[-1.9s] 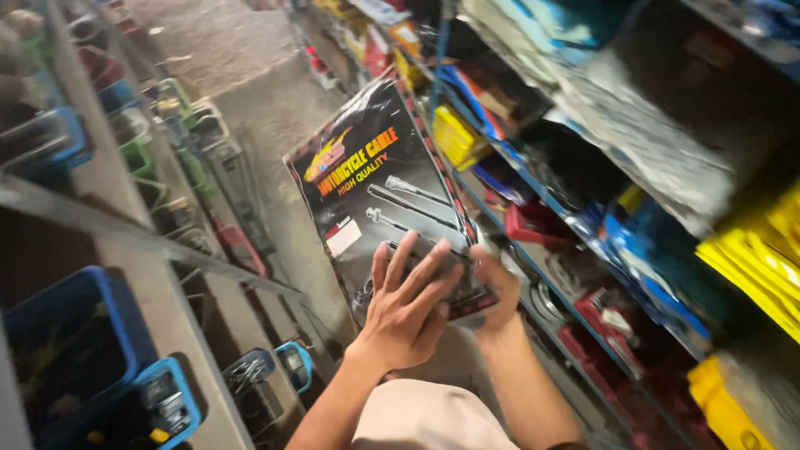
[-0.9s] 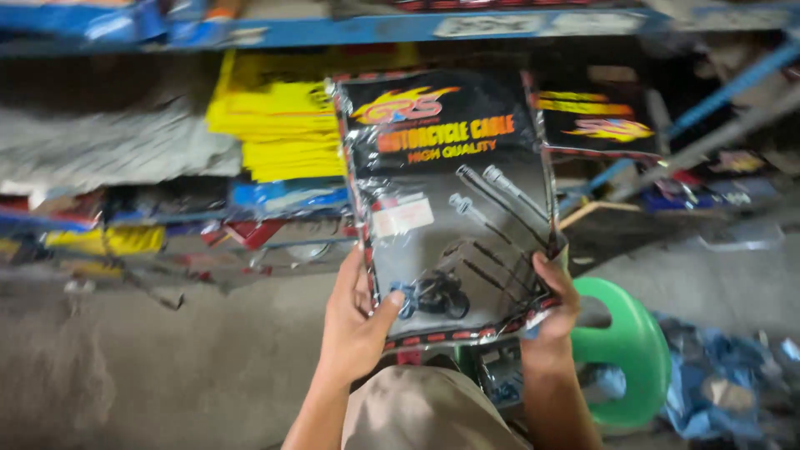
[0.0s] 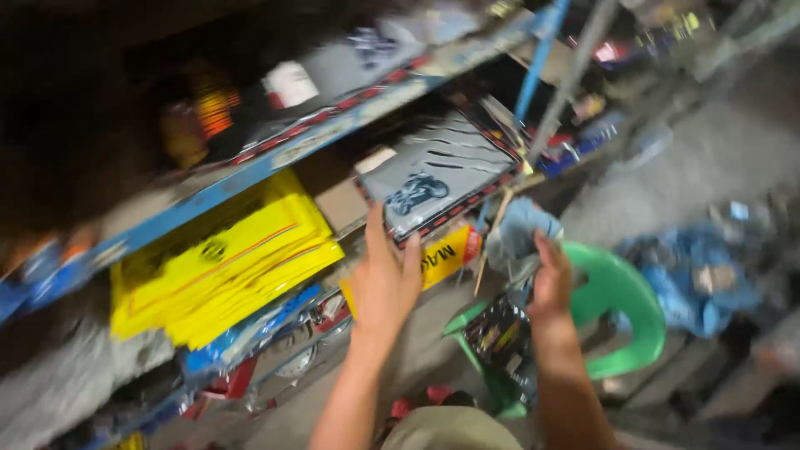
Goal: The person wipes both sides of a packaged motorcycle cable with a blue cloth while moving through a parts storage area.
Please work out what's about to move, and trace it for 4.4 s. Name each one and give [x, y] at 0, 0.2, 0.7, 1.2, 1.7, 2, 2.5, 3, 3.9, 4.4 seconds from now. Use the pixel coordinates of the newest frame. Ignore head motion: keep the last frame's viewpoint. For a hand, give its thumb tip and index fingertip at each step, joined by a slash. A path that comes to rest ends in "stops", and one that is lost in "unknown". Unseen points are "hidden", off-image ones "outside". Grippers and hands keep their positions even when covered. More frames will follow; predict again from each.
black and silver motorcycle cable packet: [431, 165] [407, 139] [407, 139] [407, 139] [407, 139] [407, 139] [407, 139] [407, 139] hidden hidden
black and silver motorcycle cable packet: [502, 344] [502, 344] [502, 344] [529, 285] [564, 281] [539, 296] [450, 261] outside outside outside
light blue cloth: [519, 235] [537, 267] [538, 296] [537, 290] [557, 273] [579, 253] [419, 287] outside outside outside
left hand: [418, 240]/[381, 204] [462, 262]/[435, 228] [518, 272]/[514, 266] [500, 275]/[493, 272] [569, 283]/[571, 284] [568, 263]/[566, 246] [401, 295]/[419, 271] outside outside outside
right hand: [536, 217]/[524, 219] [549, 259]/[546, 262] [555, 278]/[551, 286] [537, 284]/[530, 291] [583, 281]/[582, 276] [573, 285]/[571, 262] [438, 333]/[414, 287] outside outside outside

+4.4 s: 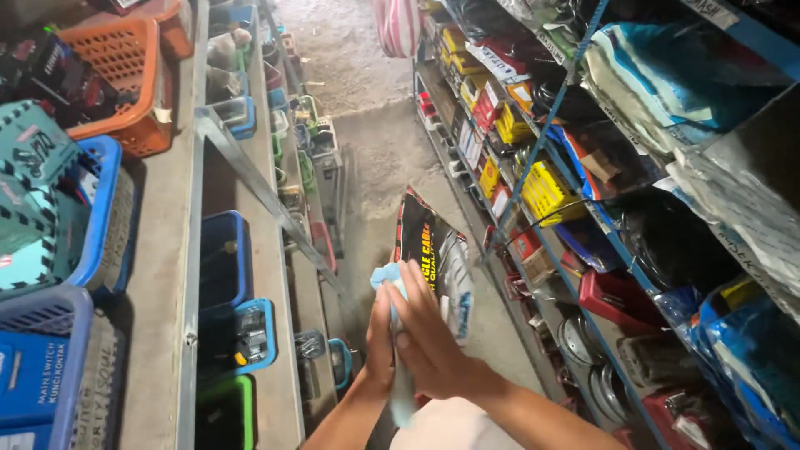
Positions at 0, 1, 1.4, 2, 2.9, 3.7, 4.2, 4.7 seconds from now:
black and silver motorcycle cable packet: [431, 269] [398, 286] [392, 289] [409, 290] [386, 252] [392, 275] [396, 300] [399, 303]
light blue cloth: [392, 300] [401, 231] [386, 228] [393, 225] [388, 239] [387, 238] [386, 228] [383, 217]
left hand: [399, 317]/[394, 287] [366, 283]/[394, 257] [386, 277]/[391, 248] [398, 278]/[400, 241] [383, 276]/[402, 246] [375, 291]/[393, 275] [362, 283]/[383, 253] [378, 289]/[386, 250]
right hand: [401, 332]/[389, 285] [394, 256]/[395, 212] [390, 246]/[377, 204] [395, 249]/[389, 209] [385, 274]/[394, 228] [389, 267]/[390, 213] [393, 266]/[393, 225] [388, 248]/[376, 212]

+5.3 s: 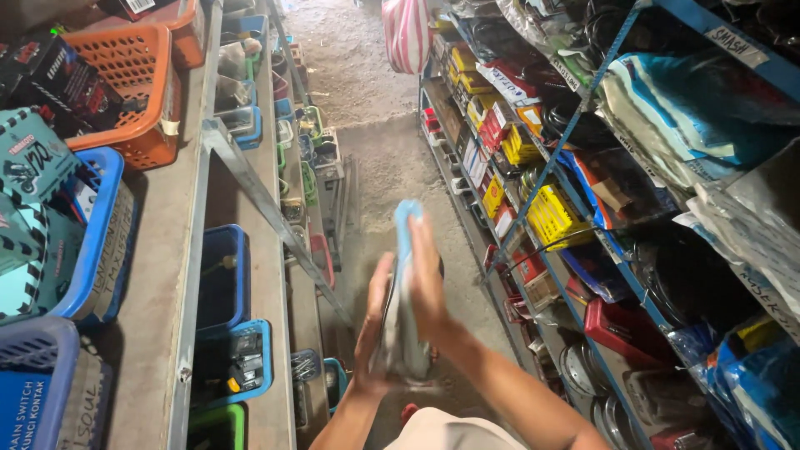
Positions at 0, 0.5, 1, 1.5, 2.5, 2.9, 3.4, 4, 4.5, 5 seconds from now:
black and silver motorcycle cable packet: [402, 312] [390, 306] [415, 295] [421, 297] [403, 291] [409, 292] [406, 267] [428, 292] [411, 286] [409, 284]
light blue cloth: [406, 238] [393, 238] [420, 242] [432, 225] [464, 259] [472, 252] [486, 236] [464, 273] [459, 269] [471, 259]
left hand: [374, 309]/[396, 263] [375, 304]/[379, 252] [413, 287]/[416, 253] [433, 314]/[433, 273] [385, 280]/[376, 292] [365, 291]/[367, 302] [337, 289]/[335, 280] [437, 272]/[428, 266] [398, 273]/[392, 267] [391, 273]/[387, 268]
right hand: [404, 272]/[406, 227] [397, 261]/[394, 217] [415, 247]/[419, 207] [445, 242]/[421, 215] [470, 225]/[477, 236] [482, 218]/[488, 232] [500, 198]/[493, 202] [470, 232]/[486, 256] [462, 231]/[470, 244] [469, 227]/[478, 233]

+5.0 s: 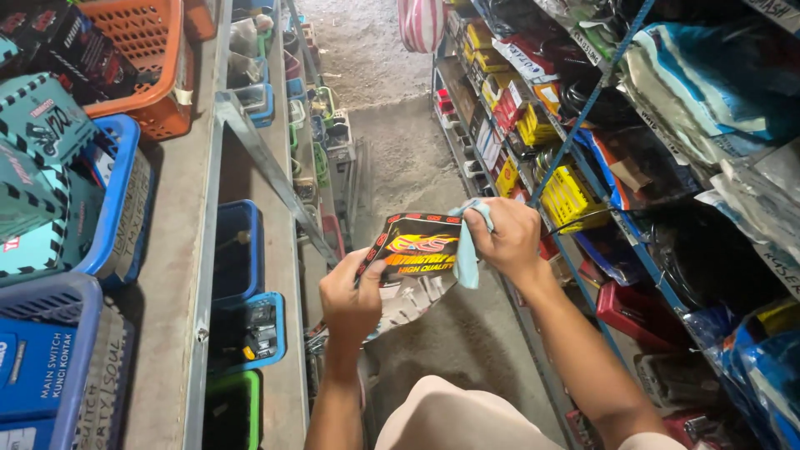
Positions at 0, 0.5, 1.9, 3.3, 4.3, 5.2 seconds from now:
black and silver motorcycle cable packet: [406, 273] [417, 280] [407, 248] [394, 260] [415, 259] [428, 303]
light blue cloth: [470, 244] [457, 243] [500, 222] [462, 268] [460, 276] [464, 284]
left hand: [387, 262]/[383, 256] [405, 270]/[402, 264] [348, 266]/[351, 252] [330, 264]/[336, 253] [384, 274]/[383, 247] [409, 287]/[406, 282]
right hand: [468, 211]/[477, 217] [458, 209]/[462, 209] [528, 203]/[518, 173] [480, 229]/[479, 246] [456, 256]/[460, 252] [470, 248]/[491, 269]

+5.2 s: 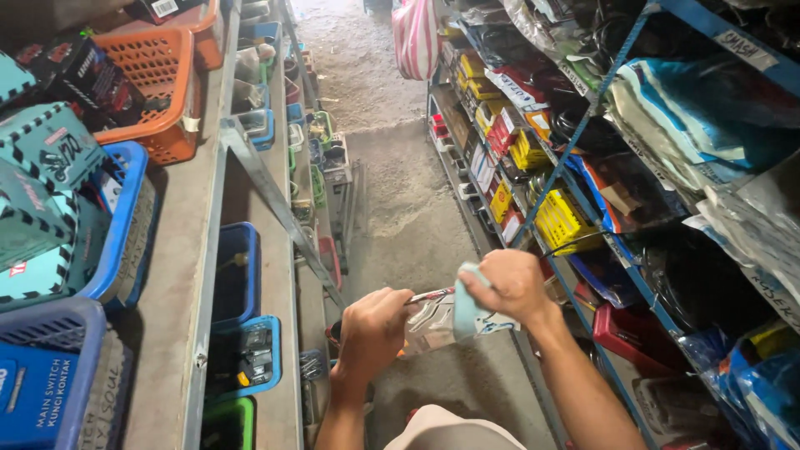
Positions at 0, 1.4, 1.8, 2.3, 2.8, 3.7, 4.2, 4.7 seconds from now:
black and silver motorcycle cable packet: [431, 319] [373, 261] [378, 274] [378, 264] [372, 271] [377, 273] [395, 285] [422, 300]
light blue cloth: [466, 300] [374, 339] [380, 276] [382, 304] [377, 320] [367, 300] [384, 254] [410, 235]
left hand: [412, 303]/[409, 298] [354, 320]/[355, 275] [386, 342]/[384, 291] [380, 341]/[383, 295] [363, 325]/[371, 290] [370, 331]/[384, 309] [384, 335]/[397, 298] [431, 350]/[426, 288]
right hand: [471, 265]/[492, 285] [390, 389]/[374, 337] [384, 317]/[374, 250] [404, 352]/[383, 300] [408, 366]/[378, 314] [405, 341]/[394, 292] [397, 290]/[379, 250] [425, 269]/[405, 235]

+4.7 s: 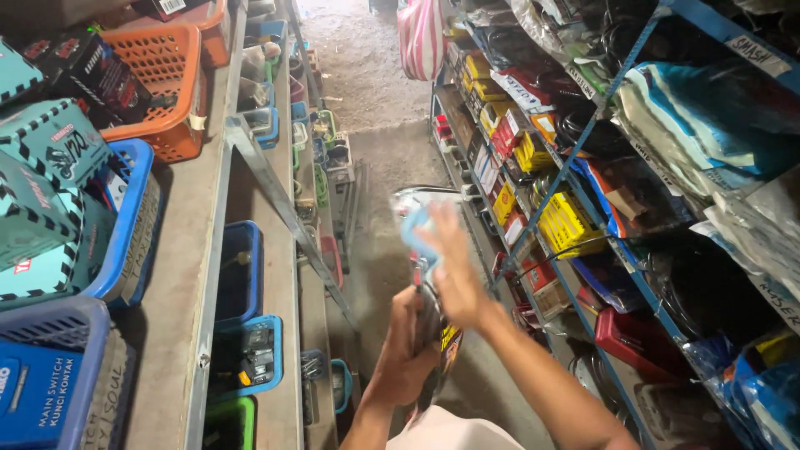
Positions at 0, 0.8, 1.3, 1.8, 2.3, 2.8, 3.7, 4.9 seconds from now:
black and silver motorcycle cable packet: [428, 300] [437, 311] [409, 295] [432, 286] [405, 320] [422, 322] [432, 326] [443, 235]
light blue cloth: [418, 234] [462, 264] [540, 231] [516, 238] [449, 287] [464, 280] [486, 295] [457, 269]
left hand: [435, 351]/[432, 288] [416, 324]/[424, 305] [363, 312]/[369, 310] [384, 305]/[343, 270] [440, 286]/[432, 278] [401, 288]/[398, 284] [392, 282]/[395, 287] [436, 321]/[432, 282]
right hand: [432, 269]/[412, 234] [463, 259]/[476, 271] [575, 210]/[540, 211] [505, 238]/[498, 252] [461, 279]/[456, 290] [463, 279]/[470, 293] [496, 290]/[486, 296] [442, 276]/[439, 275]

